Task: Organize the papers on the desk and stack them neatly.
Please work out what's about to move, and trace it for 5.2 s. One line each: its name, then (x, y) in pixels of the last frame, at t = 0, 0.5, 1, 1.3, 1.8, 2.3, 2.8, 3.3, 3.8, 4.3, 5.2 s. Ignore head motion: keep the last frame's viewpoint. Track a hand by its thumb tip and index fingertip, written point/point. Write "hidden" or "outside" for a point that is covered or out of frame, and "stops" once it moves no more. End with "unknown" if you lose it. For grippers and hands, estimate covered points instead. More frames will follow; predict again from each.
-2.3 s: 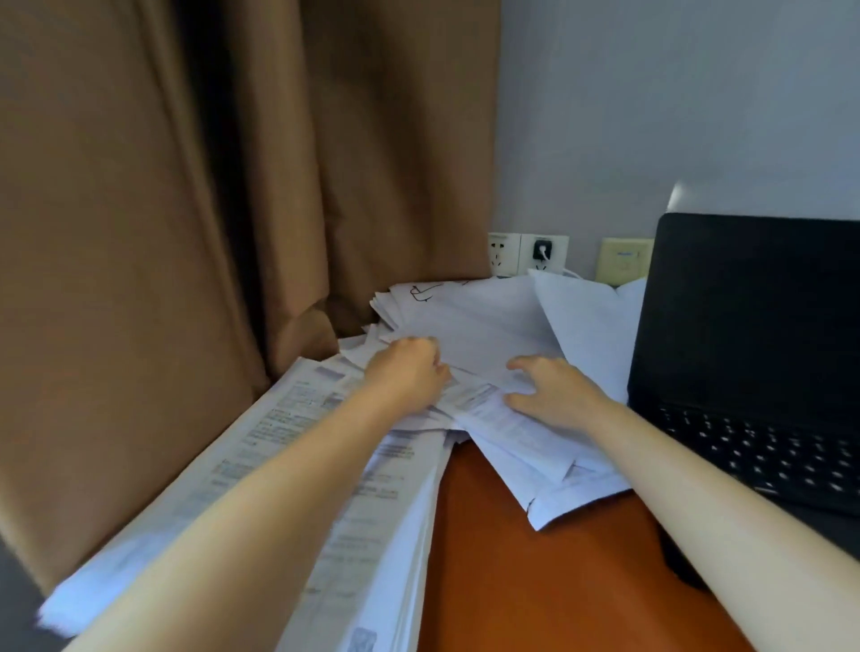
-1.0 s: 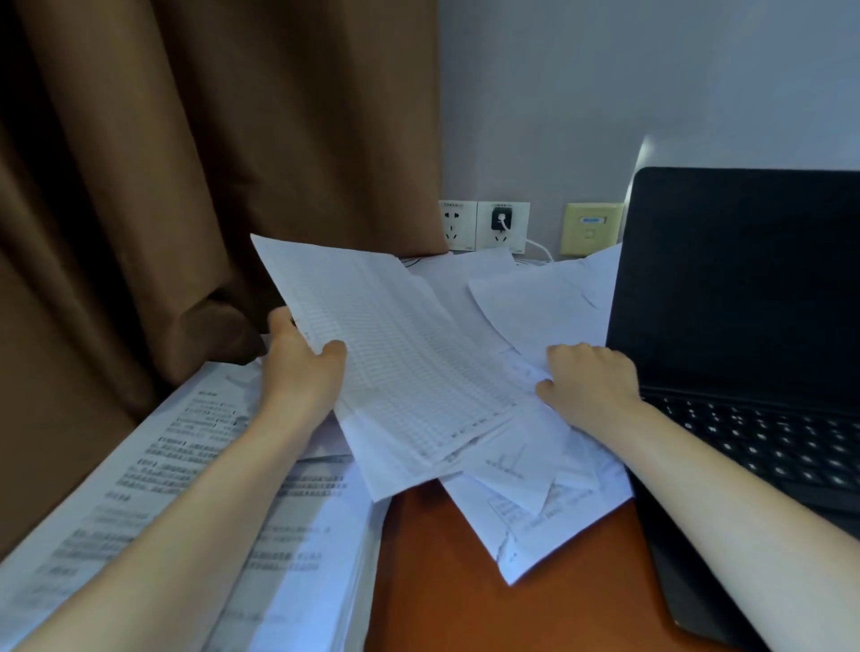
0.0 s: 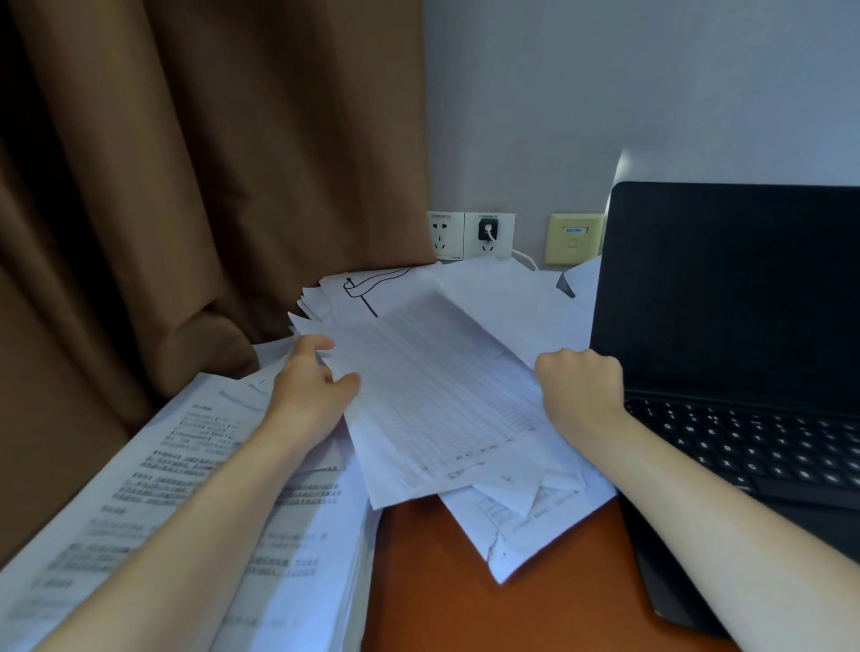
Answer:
stack of white papers: (430, 403) (354, 392) (391, 416) (425, 456) (421, 425) (418, 456) (372, 415) (372, 401) (370, 398) (376, 409) (376, 403)
blank white sheet: (517, 309) (406, 343) (417, 381) (431, 449) (427, 405) (417, 443) (370, 408) (371, 393) (371, 391) (376, 402) (377, 396)
papers with flag drawing: (370, 293) (370, 293) (370, 293) (370, 293) (370, 293) (370, 293) (370, 293) (370, 293) (508, 377) (499, 376) (494, 357)
left hand: (354, 369)/(335, 339) (302, 320)/(317, 337) (315, 363)/(324, 320) (344, 353)/(347, 332) (315, 331)/(337, 343) (337, 381)/(347, 371) (292, 358)/(285, 339) (287, 345)/(285, 326) (285, 349)/(286, 329) (290, 350)/(290, 331) (283, 350)/(285, 333)
right hand: (571, 384)/(553, 385) (450, 408)/(440, 405) (493, 363)/(501, 331) (486, 378)/(489, 359) (501, 354)/(496, 368) (467, 379)/(459, 373) (495, 337)/(519, 322) (518, 323)/(511, 332) (547, 394)/(553, 360) (506, 401)/(524, 377) (531, 367)/(529, 385)

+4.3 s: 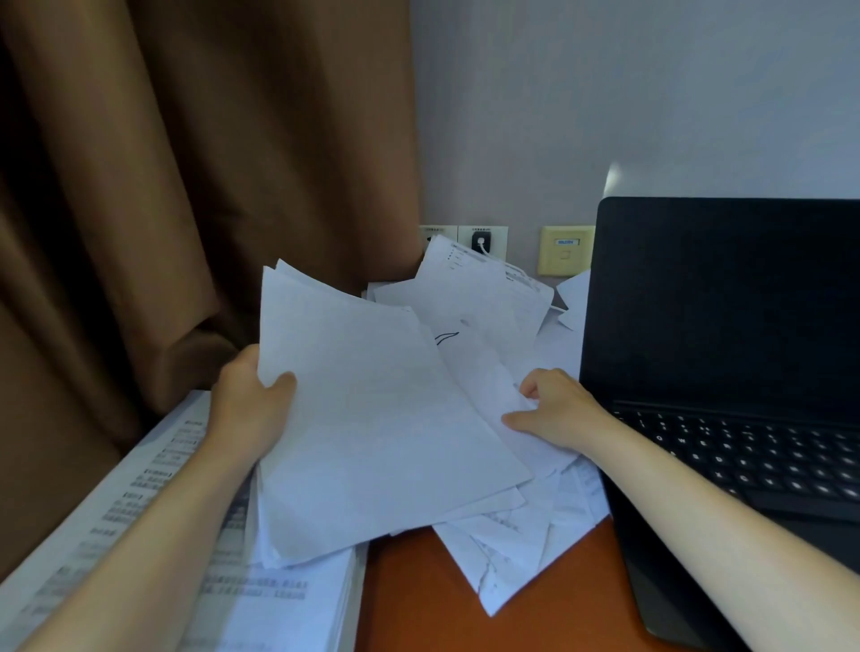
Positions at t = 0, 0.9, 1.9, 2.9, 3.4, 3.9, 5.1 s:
stack of white papers: (370, 423) (370, 418) (337, 475) (371, 437) (360, 419) (379, 445) (350, 423)
blank white sheet: (370, 417) (370, 411) (330, 468) hidden hidden hidden hidden
papers with flag drawing: (490, 390) (485, 371) (458, 329) (377, 417) (366, 398) hidden hidden
printed text form: hidden hidden hidden (476, 387) (566, 257) (414, 384) (356, 417)
left hand: (284, 366)/(284, 347) (276, 366)/(279, 349) (288, 368)/(299, 356) (289, 373)/(282, 350) (271, 372)/(269, 352) (287, 379)/(298, 363) (250, 366)/(257, 351)
right hand: (500, 414)/(518, 390) (524, 379)/(522, 398) (551, 337)/(536, 342) (494, 419)/(487, 418) (622, 329)/(604, 327) (495, 387)/(480, 387) (622, 323)/(609, 328)

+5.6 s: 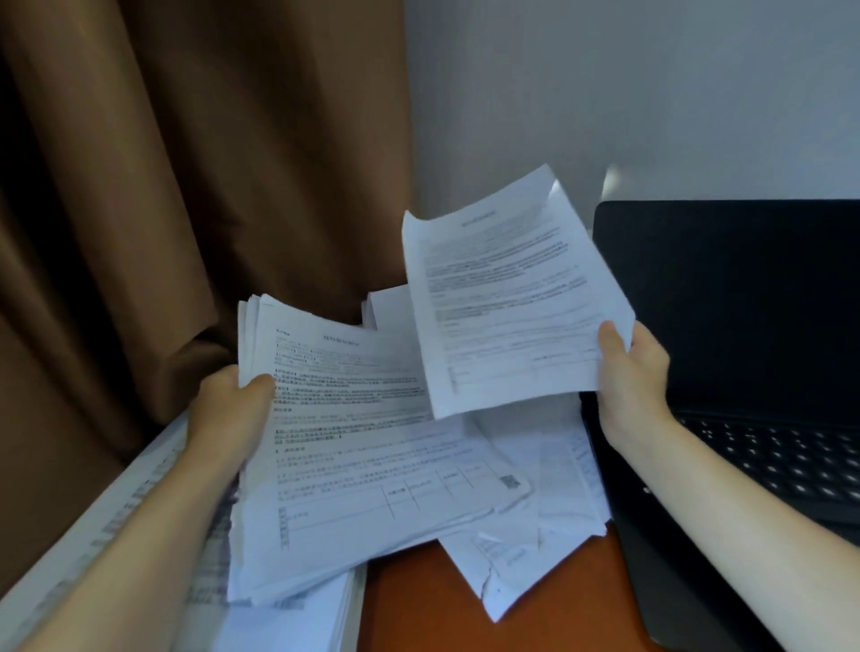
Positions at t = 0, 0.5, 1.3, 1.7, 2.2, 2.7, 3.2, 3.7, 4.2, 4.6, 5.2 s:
stack of white papers: (363, 450) (366, 469) (364, 437) (367, 437) (364, 444) (358, 443) (352, 430) (357, 460) (360, 441) stops
printed text form: (511, 296) (372, 442) (371, 424) (373, 424) (370, 431) (364, 430) (359, 417) hidden hidden hidden hidden
blank white sheet: (392, 312) (392, 312) (392, 312) (458, 340) (493, 318) (521, 350) (563, 232) (378, 421) (364, 434) (359, 434) (357, 430)
left hand: (264, 381)/(278, 376) (290, 380)/(290, 372) (277, 373)/(273, 355) (277, 377)/(275, 358) (275, 381)/(276, 363) (275, 382)/(277, 366) (264, 380)/(265, 362) (274, 369)/(276, 379) (255, 380)/(263, 364) stops
right hand: (601, 327)/(589, 315) (450, 440)/(437, 404) (474, 383)/(514, 339) (491, 386)/(501, 355) (544, 343)/(587, 288) (575, 336)/(575, 357) (620, 297)/(602, 305) (444, 395)/(429, 392) (467, 376)/(504, 348) (469, 366)/(517, 331) (478, 347)/(525, 308)

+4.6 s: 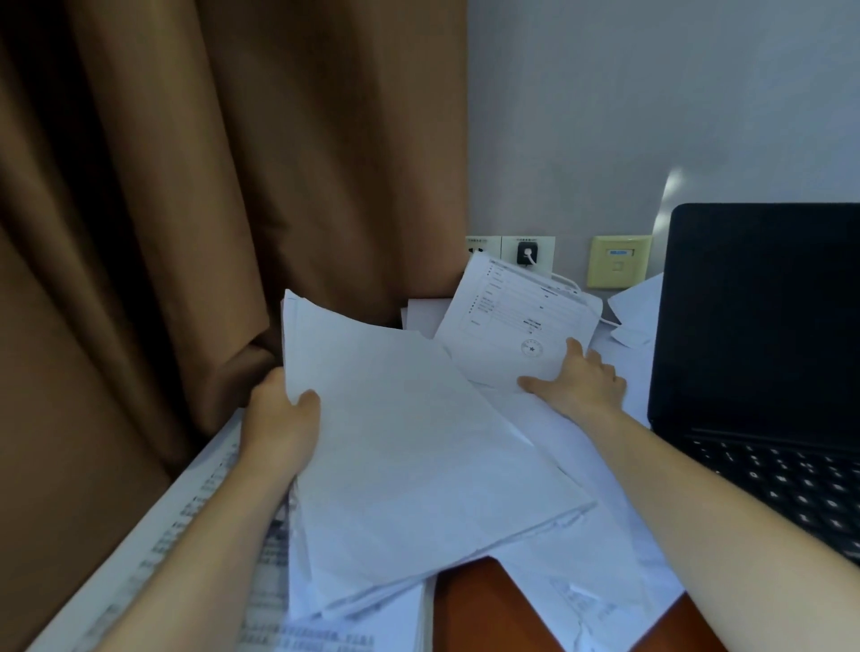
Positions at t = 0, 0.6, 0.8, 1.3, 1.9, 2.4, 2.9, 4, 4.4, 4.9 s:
stack of white papers: (410, 457) (408, 454) (402, 453) (396, 453) (413, 467) (427, 504) (413, 502) (407, 482) stops
form with round stamp: (517, 323) (517, 323) (507, 321) (505, 324) (509, 308) (477, 452) (425, 486) (411, 465) (416, 469) (416, 474)
left hand: (301, 388)/(307, 370) (299, 384)/(312, 368) (298, 382)/(311, 368) (293, 378)/(305, 360) (309, 389)/(325, 379) (326, 387)/(337, 402) (343, 397)/(341, 376) (312, 394)/(312, 377) (312, 399)/(315, 381) (320, 400)/(321, 381)
right hand: (518, 379)/(569, 343) (526, 359)/(576, 317) (536, 338)/(588, 317) (548, 324)/(551, 319) (546, 267)/(542, 262) (537, 403)/(536, 383) (521, 433)/(523, 400) (588, 421)/(596, 385) (555, 428)/(602, 406) (565, 426)/(595, 379)

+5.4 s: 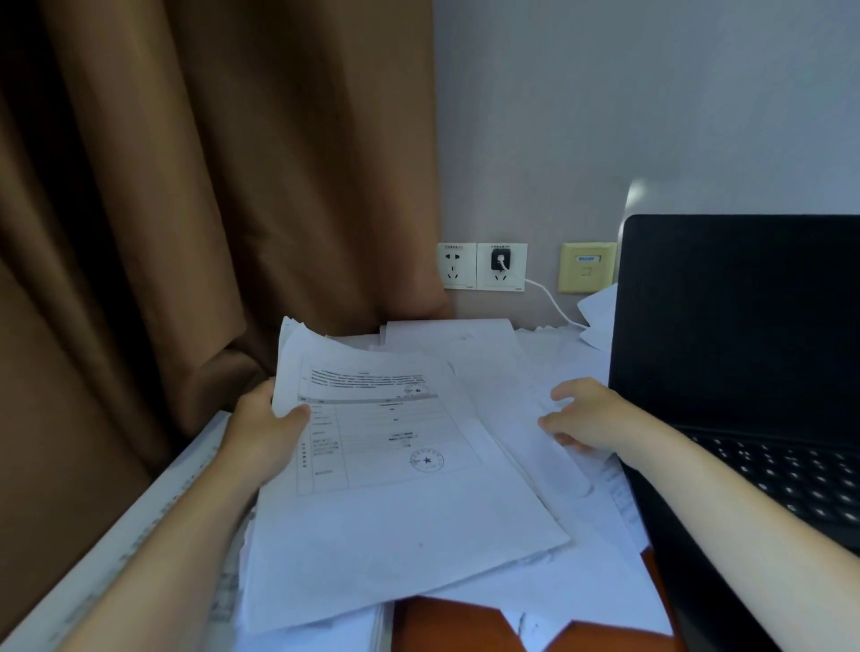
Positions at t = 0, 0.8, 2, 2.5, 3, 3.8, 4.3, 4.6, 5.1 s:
stack of white papers: (390, 484) (395, 483) (372, 496) (382, 481) (385, 457) (369, 434) (382, 466) (374, 473) (384, 481)
form with round stamp: (396, 477) (403, 476) (372, 489) hidden hidden hidden hidden hidden hidden
blank white sheet: (524, 423) (523, 416) (459, 357) (395, 467) (392, 450) (376, 427) (382, 459) (374, 466) hidden
sheet with printed table: hidden hidden hidden (527, 401) (527, 401) (540, 408) (558, 301) (545, 294) (399, 470)
left hand: (302, 403)/(303, 383) (303, 404)/(307, 381) (290, 398)/(295, 385) (308, 405)/(313, 396) (297, 390)/(295, 375) (274, 376)/(279, 356) (282, 400)/(290, 385) (289, 402)/(291, 388) (310, 378)/(311, 382)
right hand: (539, 420)/(546, 399) (530, 410)/(544, 408) (544, 377)/(533, 383) (478, 447)/(467, 433) (533, 421)/(557, 374) (575, 400)/(600, 410) (669, 341)/(656, 365) (650, 321)/(628, 335) (496, 447)/(490, 466)

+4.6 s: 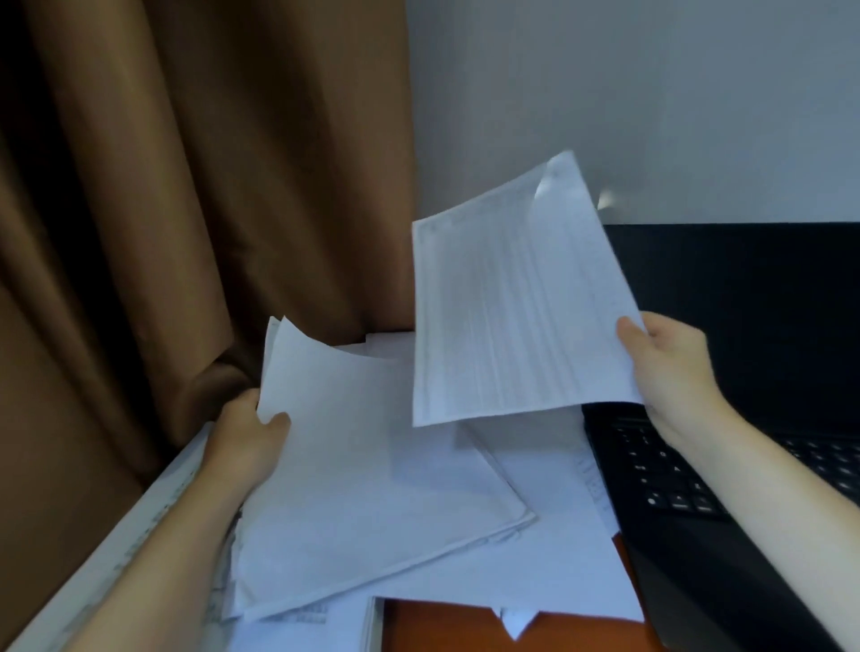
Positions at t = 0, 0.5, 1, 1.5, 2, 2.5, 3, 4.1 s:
stack of white papers: (363, 477) (373, 484) (373, 476) (367, 483) (348, 460) (352, 460) (352, 463) (374, 472)
sheet with printed table: (517, 302) (386, 472) (379, 476) (373, 474) (355, 452) (358, 460) (358, 463) (382, 571)
blank white sheet: (392, 344) (392, 344) (392, 344) (392, 344) (460, 360) (464, 378) (465, 355) (377, 460)
left hand: (278, 411)/(280, 398) (298, 387)/(299, 392) (292, 404)/(285, 382) (285, 409)/(282, 390) (261, 395)/(259, 378) (261, 396)/(263, 382) (257, 396)/(260, 378) (303, 410)/(295, 398)
right hand: (616, 324)/(597, 337) (478, 447)/(474, 465) (486, 426)/(488, 368) (490, 368)/(513, 356) (536, 343)/(544, 368) (550, 377)/(564, 397) (554, 370)/(548, 395) (478, 488)/(458, 485)

